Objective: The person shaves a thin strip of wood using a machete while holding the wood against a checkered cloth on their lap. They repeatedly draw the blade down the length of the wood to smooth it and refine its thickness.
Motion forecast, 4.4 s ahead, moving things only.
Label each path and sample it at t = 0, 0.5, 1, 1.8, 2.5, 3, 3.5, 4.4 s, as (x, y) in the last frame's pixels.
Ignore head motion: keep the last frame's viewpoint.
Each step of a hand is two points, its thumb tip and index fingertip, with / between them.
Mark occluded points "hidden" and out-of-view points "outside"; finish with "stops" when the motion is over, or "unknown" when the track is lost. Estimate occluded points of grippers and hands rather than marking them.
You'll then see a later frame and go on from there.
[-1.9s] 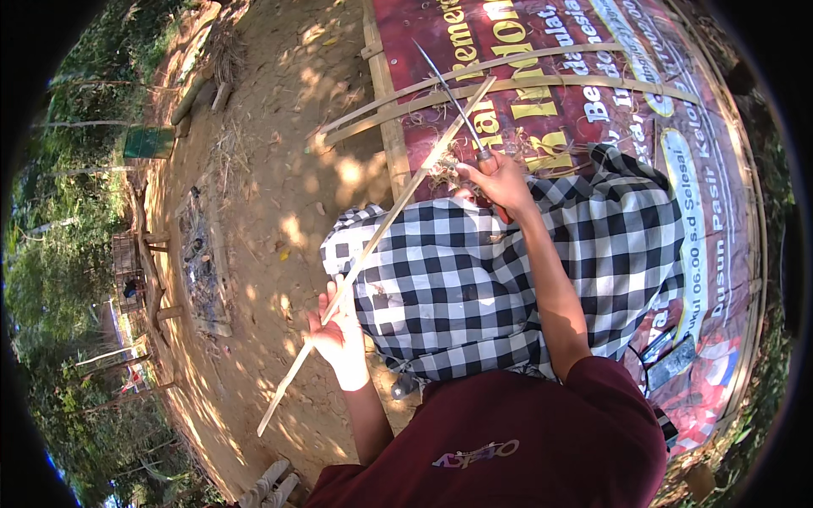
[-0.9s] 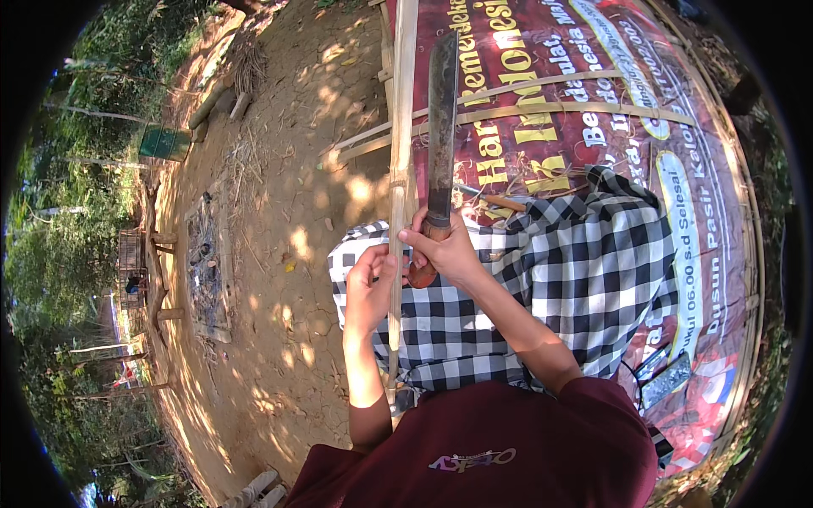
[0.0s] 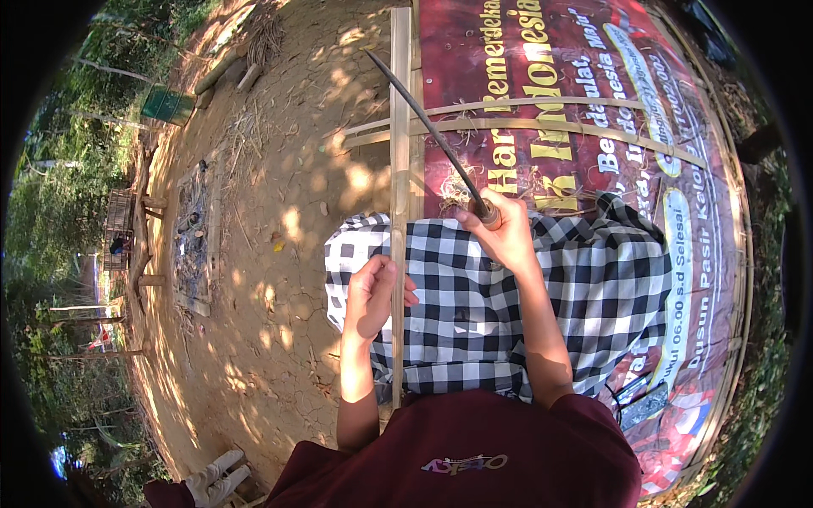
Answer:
pale bamboo strip: (399, 216) (411, 216) (424, 263) (438, 290) (406, 289) (433, 300) (400, 302) (436, 291)
machete with wooden handle: (440, 140) (392, 247) (462, 173) (400, 267) (670, 94) (409, 278) (653, 98) (429, 272)
left hand: (394, 261)/(403, 273) (412, 251)/(425, 254) (427, 265)/(440, 271) (441, 287)/(458, 298) (406, 298)/(420, 307) (438, 293)/(445, 309) (401, 330)/(409, 342) (441, 293)/(442, 302)
right hand: (456, 219)/(471, 214) (456, 265)/(482, 229) (511, 208)/(537, 195) (466, 290)/(494, 249) (672, 149)/(650, 173) (470, 300)/(507, 270) (658, 121)/(659, 154) (481, 280)/(509, 244)

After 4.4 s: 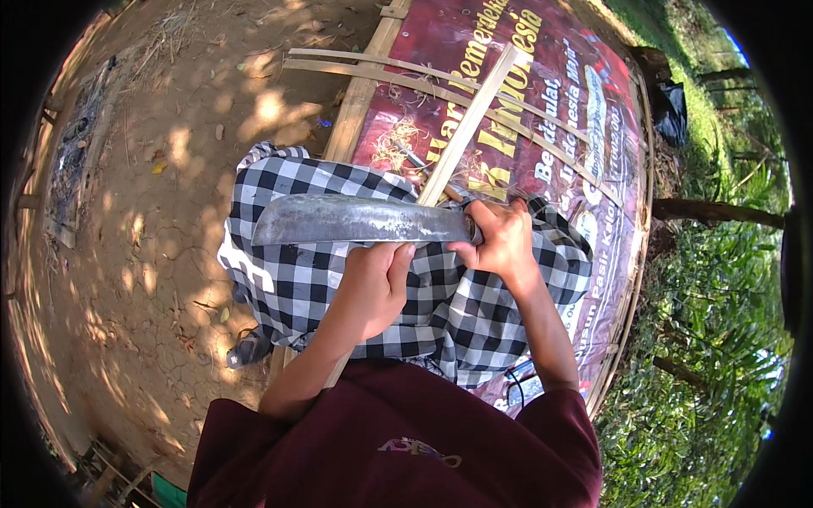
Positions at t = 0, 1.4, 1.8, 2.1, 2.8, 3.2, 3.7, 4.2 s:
pale bamboo strip: (400, 245) (392, 266) (404, 238) (398, 236) (372, 231) (391, 227) (355, 226) (372, 213)
machete with wooden handle: (379, 222) (600, 124) (552, 130) (378, 201) (602, 139) (400, 179) (585, 135) (446, 133)
left hand: (409, 248)/(403, 258) (376, 321)/(371, 325) (401, 265)/(395, 278) (398, 256)/(389, 265) (369, 251)/(363, 259) (384, 247)/(387, 237) (339, 263)/(342, 242) (372, 238)/(377, 240)
right hand: (439, 243)/(472, 215) (602, 154)/(601, 181) (554, 203)/(549, 220) (449, 248)/(477, 231) (596, 185)/(581, 201) (463, 227)/(489, 217) (586, 172)/(587, 193) (500, 202)/(519, 204)

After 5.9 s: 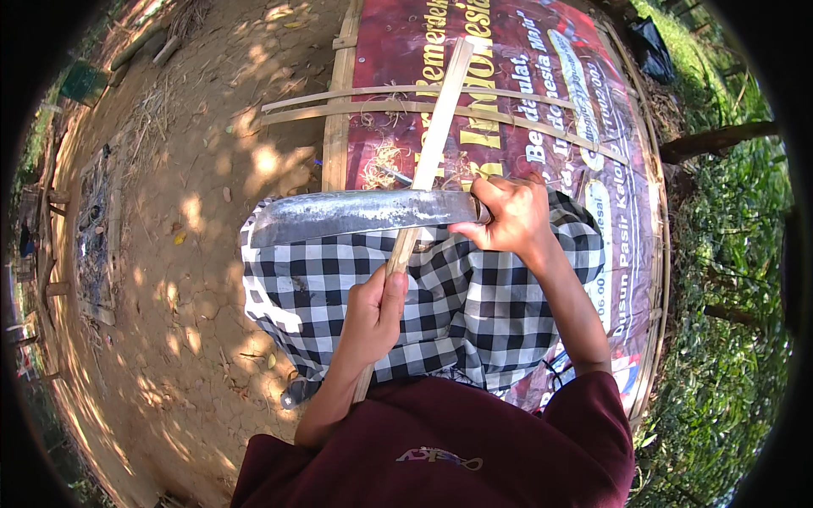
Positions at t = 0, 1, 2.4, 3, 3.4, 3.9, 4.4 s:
pale bamboo strip: (405, 241) (395, 258) (381, 249) (386, 255) (389, 259) stops
machete with wooden handle: (379, 211) (379, 218) (364, 271) (366, 278) stops
left hand: (397, 275)/(403, 296) (386, 293)/(398, 314) (388, 287)/(391, 291) (387, 293)/(394, 287) (391, 293)/(394, 297) (387, 285)/(391, 308) (394, 291)/(398, 299)
right hand: (449, 220)/(477, 191) (454, 240)/(475, 207) (436, 296)/(466, 269) (435, 299)/(468, 271) (429, 303)/(462, 273) (427, 297)/(459, 272) (429, 307)/(456, 279)

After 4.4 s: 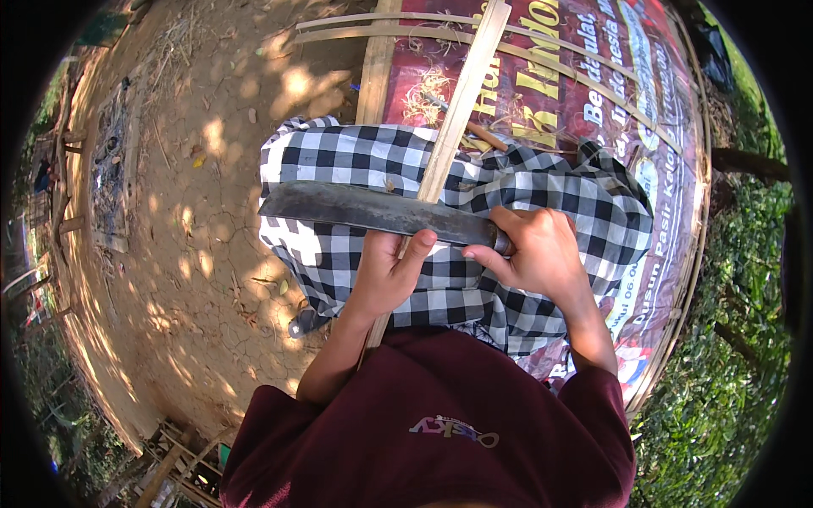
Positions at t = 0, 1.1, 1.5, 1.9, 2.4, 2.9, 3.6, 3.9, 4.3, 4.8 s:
pale bamboo strip: (428, 198) (424, 202) (423, 204) (426, 188) (425, 207) (429, 205) (432, 207) (422, 214) (416, 221) (436, 191)
machete with wooden handle: (394, 212) (391, 214) (390, 218) (397, 198) (391, 234) (393, 222) (436, 148) (488, 93) (472, 106) (399, 204)
left hand: (430, 232)/(432, 242) (425, 230)/(426, 245) (429, 233)/(438, 231) (425, 217)/(419, 247) (436, 245)/(437, 230) (417, 243)/(433, 238) (416, 254)/(427, 248) (409, 261)/(422, 256) (408, 260)/(419, 254) (419, 247)/(432, 238)
right hand: (466, 256)/(499, 229) (462, 259)/(493, 235) (460, 263)/(491, 241) (455, 246)/(499, 233) (455, 260)/(494, 236) (457, 246)/(491, 227) (501, 191)/(527, 192) (519, 158)/(538, 172) (514, 156)/(532, 168) (467, 228)/(497, 213)

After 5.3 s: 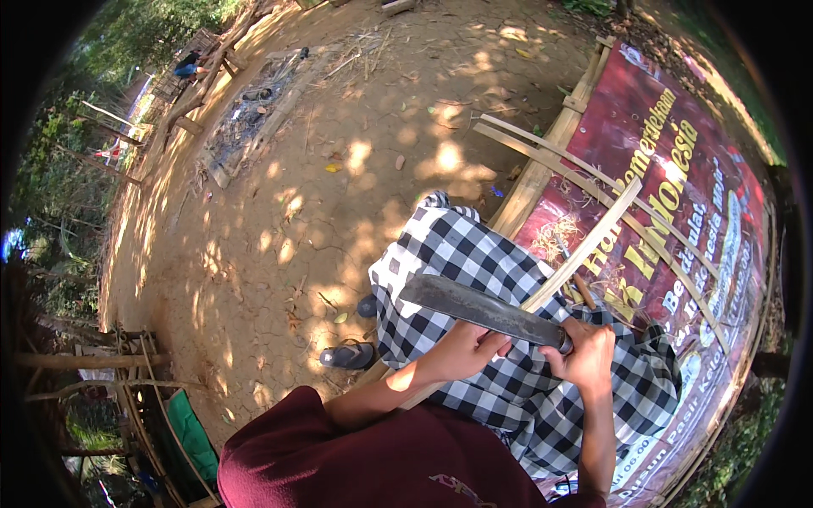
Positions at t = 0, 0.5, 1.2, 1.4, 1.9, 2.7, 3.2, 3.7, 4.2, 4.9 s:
pale bamboo strip: (527, 307) (496, 292) (492, 263) (490, 261) (463, 283) (427, 288) (476, 258) (494, 256) (366, 252) (507, 243)
machete with wooden handle: (489, 312) (656, 204) (419, 264) (430, 263) (593, 189) (653, 209) (440, 263) (448, 256) (659, 214) (459, 234)
left hand: (506, 334)/(512, 335) (485, 315)/(496, 321) (477, 292)/(475, 312) (474, 292)/(476, 304) (454, 304)/(448, 327) (414, 323)/(403, 345) (463, 282)/(460, 304) (482, 276)/(479, 289) (374, 267)/(372, 297) (494, 272)/(486, 296)
right hand: (531, 345)/(567, 337) (641, 263)/(632, 281) (477, 302)/(512, 284) (481, 297)/(514, 279) (592, 243)/(584, 255) (641, 246)/(629, 255) (485, 308)/(512, 295) (492, 296)/(527, 284) (644, 246)/(633, 265) (503, 293)/(527, 280)

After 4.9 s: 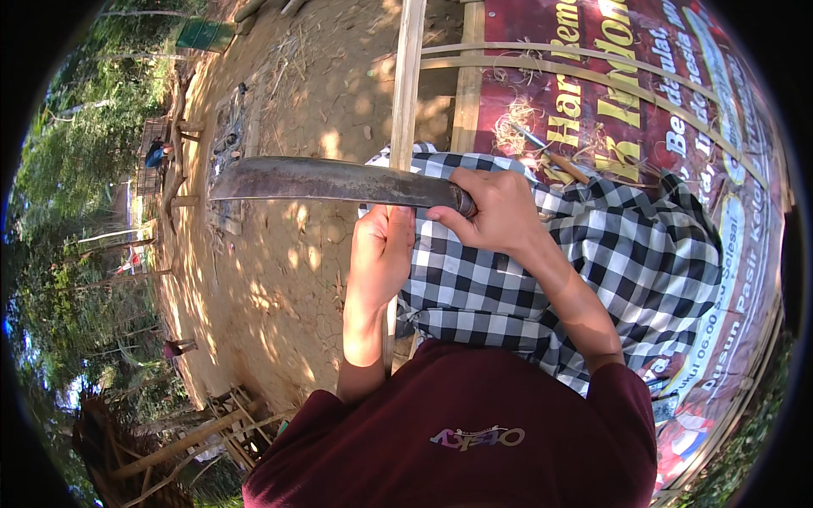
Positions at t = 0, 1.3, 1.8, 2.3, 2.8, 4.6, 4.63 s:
pale bamboo strip: (400, 168) (436, 242) (431, 231) (436, 222) (435, 262) (433, 208) (437, 205)
machete with wooden handle: (356, 184) (468, 128) (460, 102) (412, 197) (476, 120) (446, 166) (445, 165)
left hand: (400, 201)/(409, 226) (430, 275)/(424, 298) (426, 265)/(426, 287) (427, 264)/(423, 288) (429, 287)/(427, 307) (423, 232)/(419, 263) (426, 230)/(421, 260)
right hand: (429, 214)/(457, 188) (521, 163)/(548, 144) (512, 149)/(544, 145) (484, 195)/(510, 170) (519, 154)/(544, 146) (500, 190)/(529, 170) (500, 189)/(528, 168)

